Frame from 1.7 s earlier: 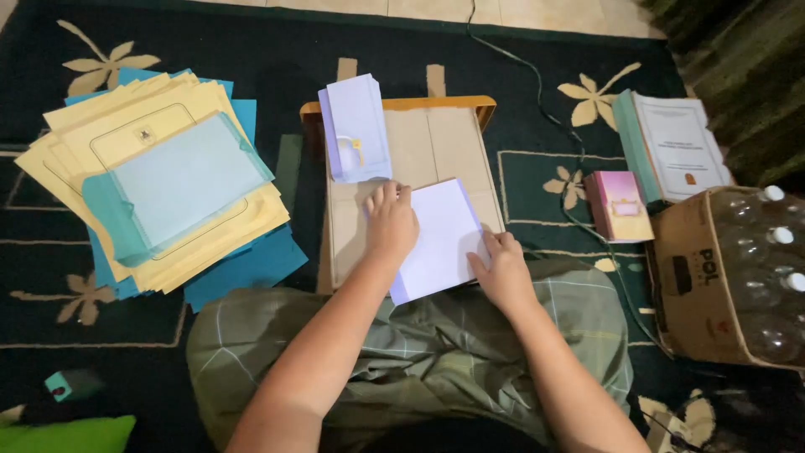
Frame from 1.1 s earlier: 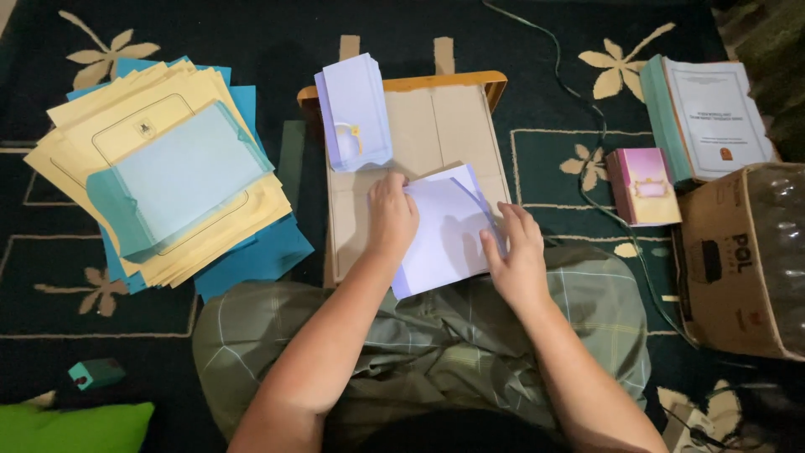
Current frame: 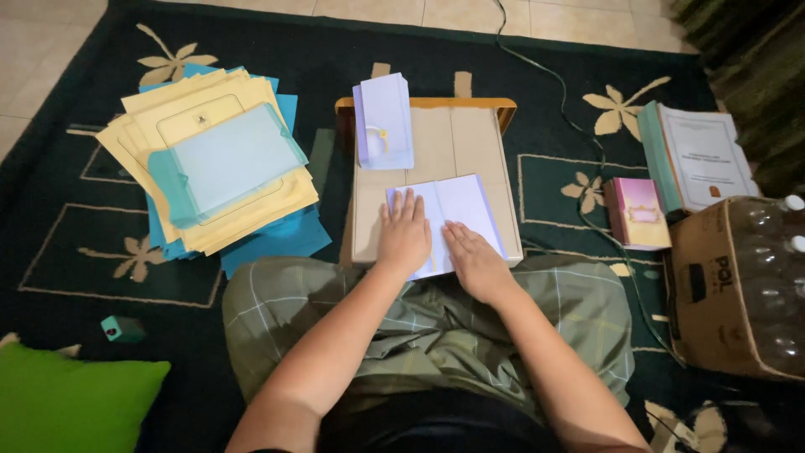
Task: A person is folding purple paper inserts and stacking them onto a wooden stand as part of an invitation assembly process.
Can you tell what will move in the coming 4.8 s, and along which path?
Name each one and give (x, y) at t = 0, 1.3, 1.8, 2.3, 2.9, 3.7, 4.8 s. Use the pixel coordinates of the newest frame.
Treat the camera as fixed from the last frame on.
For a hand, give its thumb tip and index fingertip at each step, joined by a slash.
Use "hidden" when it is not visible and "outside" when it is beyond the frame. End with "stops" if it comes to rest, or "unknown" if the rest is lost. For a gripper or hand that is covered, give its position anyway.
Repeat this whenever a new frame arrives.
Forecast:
purple paper insert: (420, 228) (420, 233) (422, 234) (422, 231) (423, 227) (409, 107) (384, 116)
left hand: (427, 223)/(420, 199) (419, 223)/(411, 198) (418, 226)/(411, 198) (423, 228)/(418, 198) (451, 278)/(445, 263) (370, 125)/(364, 118) (383, 161)/(364, 120)
right hand: (452, 256)/(444, 230) (424, 221)/(428, 194) (448, 255)/(445, 230) (448, 230)/(451, 226) (481, 220)/(477, 212) (428, 134)/(433, 136) (398, 160)/(430, 127)

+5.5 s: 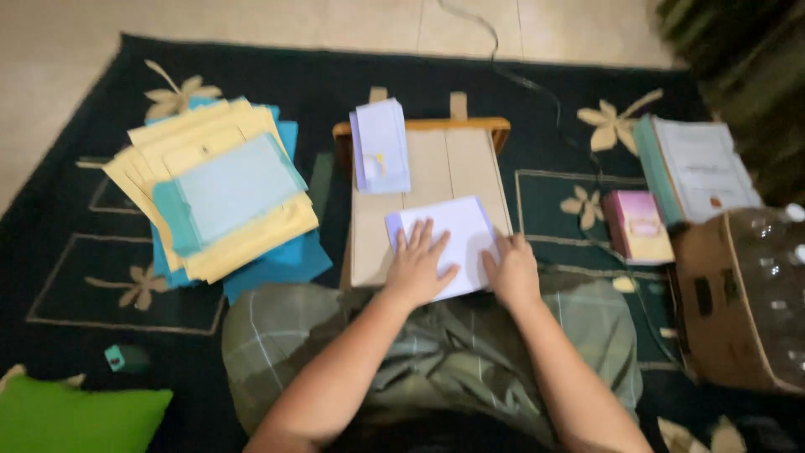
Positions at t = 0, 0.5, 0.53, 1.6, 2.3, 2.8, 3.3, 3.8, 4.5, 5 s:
purple paper insert: (444, 248) (439, 241) (438, 242) (429, 246) (421, 252) (420, 254) (420, 255) (421, 255) (423, 255) (423, 246)
left hand: (456, 268)/(447, 234) (452, 231)/(450, 236) (452, 231)/(451, 236) (426, 243)/(408, 204) (425, 241)/(418, 215) (421, 238)/(412, 213) (416, 238)/(406, 213) (418, 239)/(406, 214) (417, 229)/(408, 205) (405, 210)/(404, 206)
right hand: (484, 254)/(496, 238) (454, 267)/(468, 221) (455, 267)/(470, 220) (451, 266)/(447, 249) (442, 259)/(437, 232) (443, 268)/(441, 238) (431, 244)/(431, 217) (427, 233)/(426, 207) (441, 299)/(447, 257) (452, 272)/(456, 233)

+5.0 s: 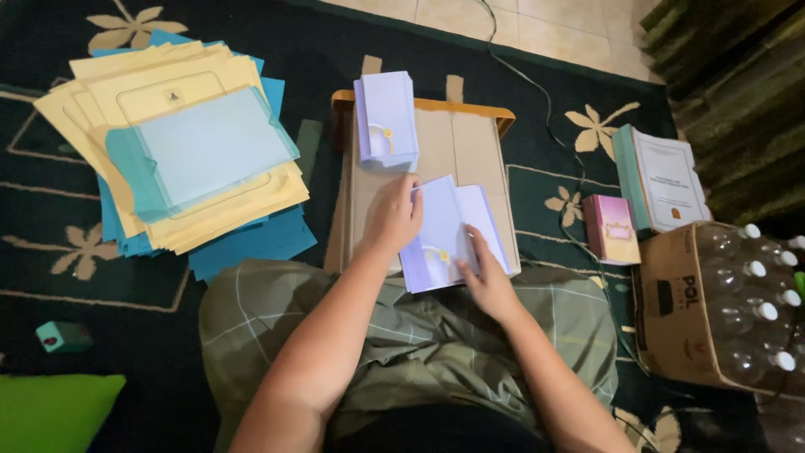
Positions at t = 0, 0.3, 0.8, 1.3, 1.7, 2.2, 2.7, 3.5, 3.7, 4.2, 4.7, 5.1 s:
purple paper insert: (435, 233) (438, 224) (411, 99) (389, 118) stops
purple paper insert: hidden hidden (436, 239) (436, 239) (436, 239) (436, 239) (436, 239) (449, 235) (453, 236) (445, 235) (437, 242) (422, 238)
left hand: (420, 193)/(419, 189) (411, 187)/(407, 172) (351, 141)/(346, 116) (393, 152)/(360, 123) (386, 162)/(364, 126) (387, 158)/(365, 130) (388, 159)/(367, 132) (464, 248)/(461, 218) (466, 249)/(461, 221) (456, 225)/(460, 209) (436, 232)/(437, 205) (437, 233)/(428, 205)
right hand: (460, 262)/(467, 223) (472, 247)/(468, 243) (452, 119)/(444, 118) (401, 144)/(414, 120) (401, 159)/(405, 131) (402, 151)/(406, 129) (400, 157)/(409, 129) (489, 257)/(507, 240) (495, 258)/(510, 238) (465, 281)/(468, 243) (468, 267)/(458, 249) (451, 234)/(441, 206)

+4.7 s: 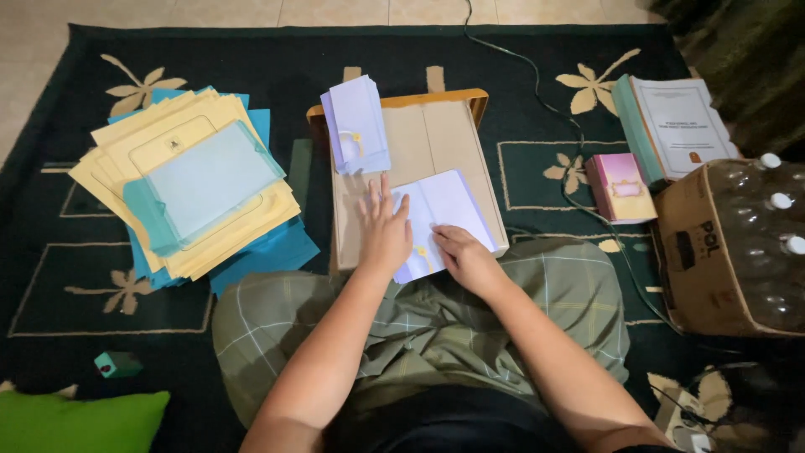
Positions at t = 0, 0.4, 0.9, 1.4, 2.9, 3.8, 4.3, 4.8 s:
purple paper insert: (415, 233) (405, 232) (406, 233) (405, 233) (406, 229) (373, 119) (355, 121) (354, 120)
left hand: (408, 224)/(406, 198) (411, 224)/(401, 199) (406, 220)/(397, 196) (404, 221)/(395, 196) (435, 264)/(435, 249) (389, 180)/(355, 139) (355, 161)/(334, 133) (354, 163)/(326, 134)
right hand: (443, 252)/(431, 236) (428, 223)/(414, 198) (430, 248)/(424, 218) (422, 232)/(417, 205) (480, 197)/(463, 185) (398, 135)/(399, 130) (379, 131)/(377, 125) (354, 155)/(371, 119)

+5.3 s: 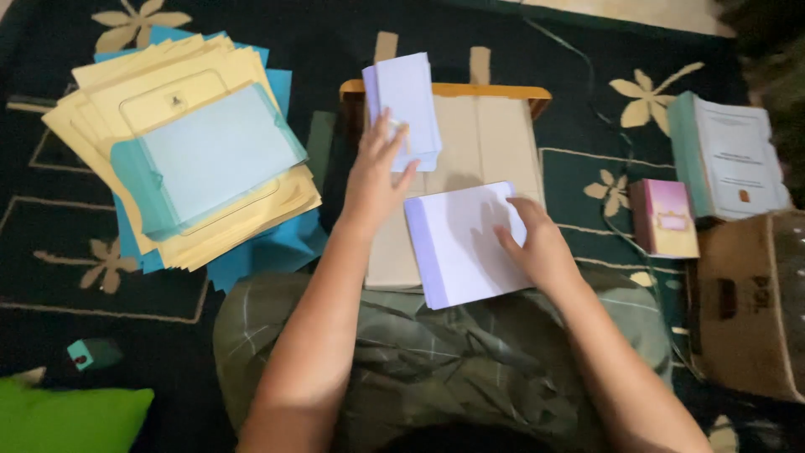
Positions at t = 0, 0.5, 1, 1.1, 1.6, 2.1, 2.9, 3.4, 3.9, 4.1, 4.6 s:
purple paper insert: (468, 244) (472, 241) (480, 249) (478, 246) (488, 241) (462, 258) (442, 250) stops
left hand: (415, 162)/(408, 127) (487, 271)/(483, 235) (488, 274)/(488, 244) (488, 274)/(489, 243) (496, 257)/(489, 245) (468, 246)/(442, 204) (453, 249)/(449, 218) (449, 250)/(439, 218) (447, 249)/(436, 217) (449, 247)/(437, 215) (430, 247)/(407, 233)
right hand: (499, 230)/(506, 200) (516, 264)/(539, 244) (531, 263)/(543, 240) (529, 262)/(539, 240) (504, 281)/(519, 259) (484, 312)/(474, 279) (458, 233)/(459, 201) (465, 260)/(465, 225) (459, 264)/(465, 226) (463, 303)/(476, 257) (466, 257)/(469, 232)

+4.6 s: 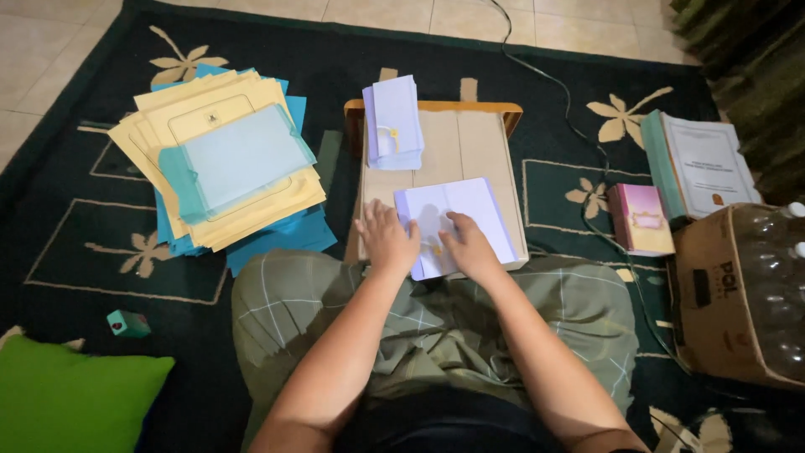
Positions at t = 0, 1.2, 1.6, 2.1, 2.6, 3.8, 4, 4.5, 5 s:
purple paper insert: (425, 232) (391, 101) (392, 114) stops
left hand: (413, 225)/(394, 214) (356, 120)/(349, 108) (390, 160)/(377, 139) (390, 158)/(380, 144) (455, 226)/(456, 209) (438, 217)/(421, 179) (425, 225)/(414, 184) (433, 224)/(429, 199) (432, 220)/(423, 196)
right hand: (443, 231)/(448, 214) (421, 123)/(417, 119) (405, 147)/(412, 132) (412, 153)/(414, 134) (493, 242)/(511, 228) (464, 251)/(457, 238) (463, 254)/(457, 244) (455, 221)/(444, 199) (459, 242)/(449, 218)

